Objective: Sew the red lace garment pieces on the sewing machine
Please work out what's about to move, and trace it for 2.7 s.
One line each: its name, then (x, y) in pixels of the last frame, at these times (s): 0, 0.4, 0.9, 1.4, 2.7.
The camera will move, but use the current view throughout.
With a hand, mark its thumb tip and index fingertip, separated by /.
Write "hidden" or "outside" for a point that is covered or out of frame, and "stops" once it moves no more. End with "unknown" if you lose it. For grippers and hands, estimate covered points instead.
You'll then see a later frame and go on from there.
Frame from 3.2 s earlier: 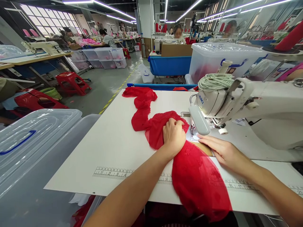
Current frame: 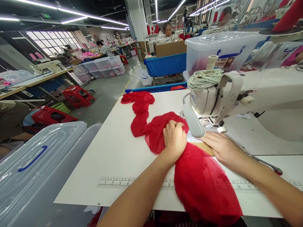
left hand: (181, 131)/(183, 127) (181, 130)/(183, 128) (181, 130)/(182, 127) (181, 131)/(183, 127) (171, 127)/(178, 120)
right hand: (208, 142)/(194, 136) (210, 141)/(194, 135) (210, 141)/(195, 135) (219, 137)/(205, 134) (226, 131)/(214, 128)

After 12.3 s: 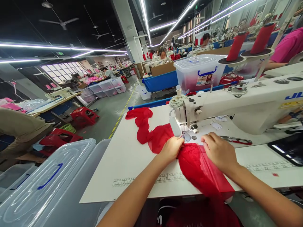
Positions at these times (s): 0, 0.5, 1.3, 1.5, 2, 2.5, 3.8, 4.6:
left hand: (181, 145)/(181, 149) (182, 149)/(179, 151) (182, 146)/(183, 147) (182, 146)/(182, 144) (181, 145)/(185, 145) (181, 145)/(184, 143) (179, 143)/(183, 140) (180, 142)/(184, 136)
right hand: (203, 144)/(200, 146) (191, 149)/(184, 150) (197, 150)/(188, 150) (196, 149)/(184, 144) (195, 147)/(184, 144) (195, 147)/(184, 142) stops

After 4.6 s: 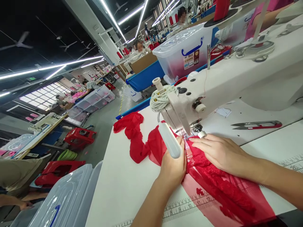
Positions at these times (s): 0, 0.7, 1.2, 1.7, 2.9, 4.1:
red lace garment pieces: (208, 177) (208, 176) (209, 174) (211, 176) (209, 170) (213, 171)
left hand: (184, 150)/(187, 139) (183, 150)/(186, 138) (185, 149)/(187, 142) (199, 164)/(191, 161) (172, 157)/(170, 152) (209, 177)/(194, 147)
right hand: (207, 148)/(192, 145) (207, 147)/(191, 144) (201, 151)/(191, 147) (205, 150)/(193, 149) (210, 149)/(198, 152) (211, 150)/(196, 149)

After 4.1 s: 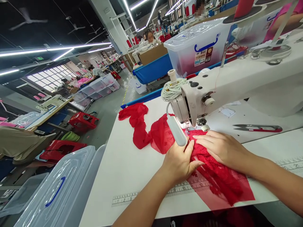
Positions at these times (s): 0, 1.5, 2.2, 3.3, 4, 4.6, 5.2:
red lace garment pieces: (208, 163) (208, 161) (206, 160) (203, 155) (205, 161) (203, 158) (200, 156)
left hand: (205, 165)/(194, 140) (205, 162)/(194, 150) (210, 173)/(195, 143) (173, 137)/(169, 131) (193, 167)/(193, 175) (185, 156)/(189, 165) (183, 152)/(189, 154)
right hand: (210, 144)/(195, 142) (206, 143)/(193, 143) (203, 143)/(199, 144) (212, 139)/(197, 140) (214, 149)/(198, 152) (220, 158)/(206, 156) (204, 150)/(202, 153)

